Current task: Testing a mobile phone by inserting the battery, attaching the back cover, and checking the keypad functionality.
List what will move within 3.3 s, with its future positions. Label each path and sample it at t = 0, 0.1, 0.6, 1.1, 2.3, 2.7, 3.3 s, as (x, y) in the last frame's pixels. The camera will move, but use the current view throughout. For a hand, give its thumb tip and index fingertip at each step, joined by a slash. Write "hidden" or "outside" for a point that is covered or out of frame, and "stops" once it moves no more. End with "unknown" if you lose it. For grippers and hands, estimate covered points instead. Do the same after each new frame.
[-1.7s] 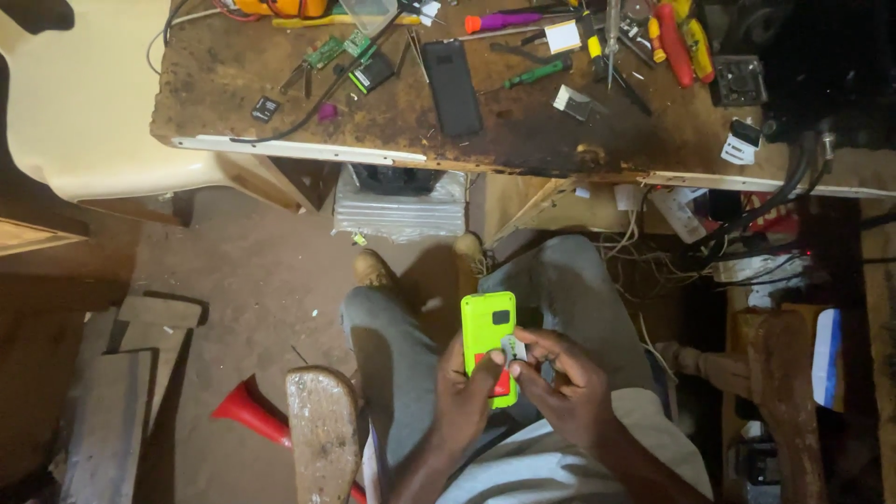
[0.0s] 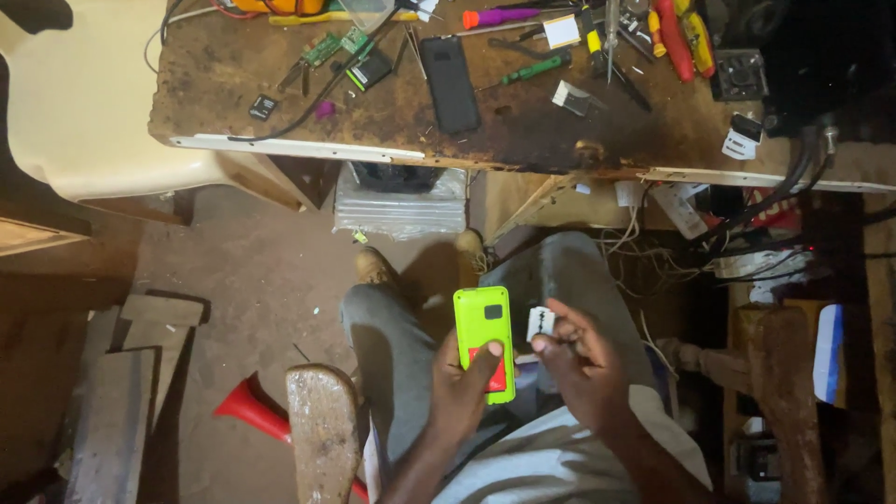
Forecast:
lime green phone with red battery: (484, 344) (484, 343) (464, 319) (452, 315) (415, 317) (401, 313) (420, 308)
black phone back cover: (449, 85) (449, 85) (449, 85) (449, 85) (444, 90) (452, 151) (433, 300)
left hand: (496, 345)/(495, 329) (495, 343)/(495, 325) (489, 340)/(471, 311) (465, 319)/(466, 319) (376, 317)/(430, 283) (356, 310)/(416, 271) (436, 333)/(443, 320)
right hand: (542, 344)/(549, 307) (553, 336)/(558, 313) (735, 304)/(732, 303) outside (430, 134)/(458, 110) (500, 189)/(495, 200) (456, 337)/(462, 333)

